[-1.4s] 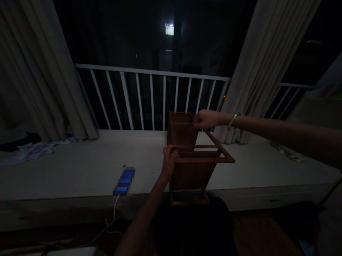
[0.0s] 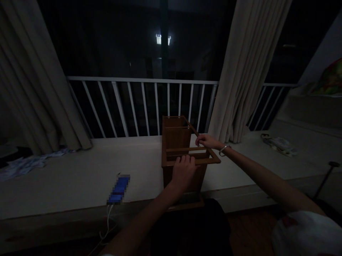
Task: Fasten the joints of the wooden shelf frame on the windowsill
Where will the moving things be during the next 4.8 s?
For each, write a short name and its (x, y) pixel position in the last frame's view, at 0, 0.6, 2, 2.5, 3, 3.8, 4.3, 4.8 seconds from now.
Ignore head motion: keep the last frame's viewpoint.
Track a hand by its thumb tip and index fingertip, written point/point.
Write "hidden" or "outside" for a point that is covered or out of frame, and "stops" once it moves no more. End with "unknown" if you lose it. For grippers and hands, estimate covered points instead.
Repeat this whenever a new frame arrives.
wooden shelf frame: (183, 155) (179, 157) (189, 146) (186, 146) (188, 146) (181, 148) stops
left hand: (199, 167)/(195, 163) (177, 166)/(179, 164) (137, 132)/(143, 127) (138, 162)/(141, 159) (156, 164)/(154, 163) (150, 167)/(151, 169) (149, 177)/(149, 179) (153, 190)/(155, 180)
right hand: (200, 143)/(198, 146) (197, 148)/(193, 148) (159, 137)/(158, 136) (164, 131)/(161, 129) (191, 178)/(185, 175) (182, 169)/(177, 165) (180, 180)/(177, 180) (179, 180)/(176, 180)

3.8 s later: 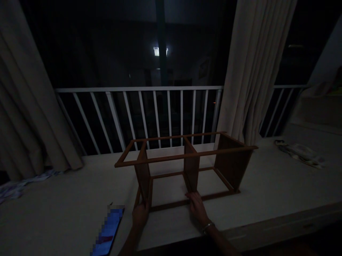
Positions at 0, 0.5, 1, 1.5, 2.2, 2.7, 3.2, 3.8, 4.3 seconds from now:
left hand: (150, 202)/(150, 203) (148, 220)/(149, 219) (155, 239)/(156, 221) stops
right hand: (194, 202)/(186, 196) (192, 219)/(188, 220) (190, 219)/(186, 219) (187, 220)/(183, 210) stops

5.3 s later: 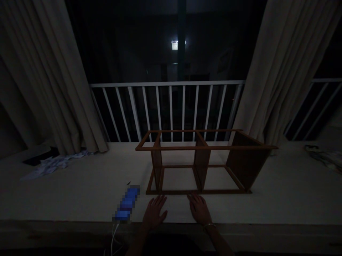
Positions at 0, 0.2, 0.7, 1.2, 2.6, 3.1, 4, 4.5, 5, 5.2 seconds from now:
left hand: (166, 212)/(167, 198) (166, 212)/(167, 198) (166, 212)/(167, 198) (166, 212)/(167, 198) (166, 212)/(167, 198) (166, 212)/(166, 198) (162, 206)/(157, 195) (160, 205)/(156, 192) stops

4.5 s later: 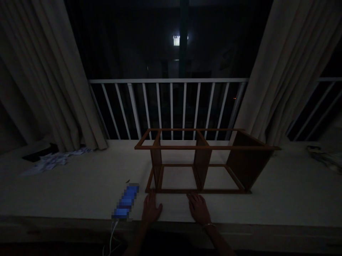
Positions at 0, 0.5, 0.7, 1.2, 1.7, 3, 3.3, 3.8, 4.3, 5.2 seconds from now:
left hand: (160, 204)/(155, 191) (160, 204)/(157, 191) (159, 204)/(157, 191) (159, 204)/(156, 191) (158, 204)/(156, 192) (158, 203)/(157, 193) (158, 203)/(157, 193) (158, 204)/(157, 193) (126, 184)/(127, 181) (129, 178)/(128, 179)

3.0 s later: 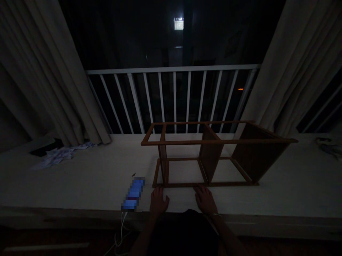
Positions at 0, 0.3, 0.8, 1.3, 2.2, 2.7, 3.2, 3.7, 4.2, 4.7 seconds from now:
small dark screw: (133, 176) (133, 176) (133, 176) (133, 174) (134, 173) (134, 173) (142, 158) (154, 136) hidden hidden
left hand: (166, 196)/(164, 187) (166, 196)/(164, 187) (166, 197)/(164, 186) (133, 178)/(134, 175) (135, 172)/(134, 173) (135, 171)/(135, 174) unknown

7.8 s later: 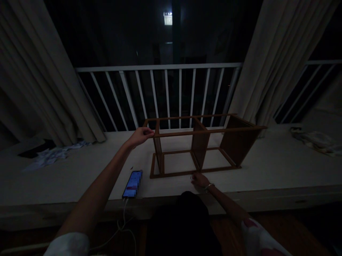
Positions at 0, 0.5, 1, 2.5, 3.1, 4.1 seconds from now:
right hand: (194, 181)/(193, 179) (193, 181)/(191, 179) (181, 172)/(176, 173) (151, 127)/(151, 127) stops

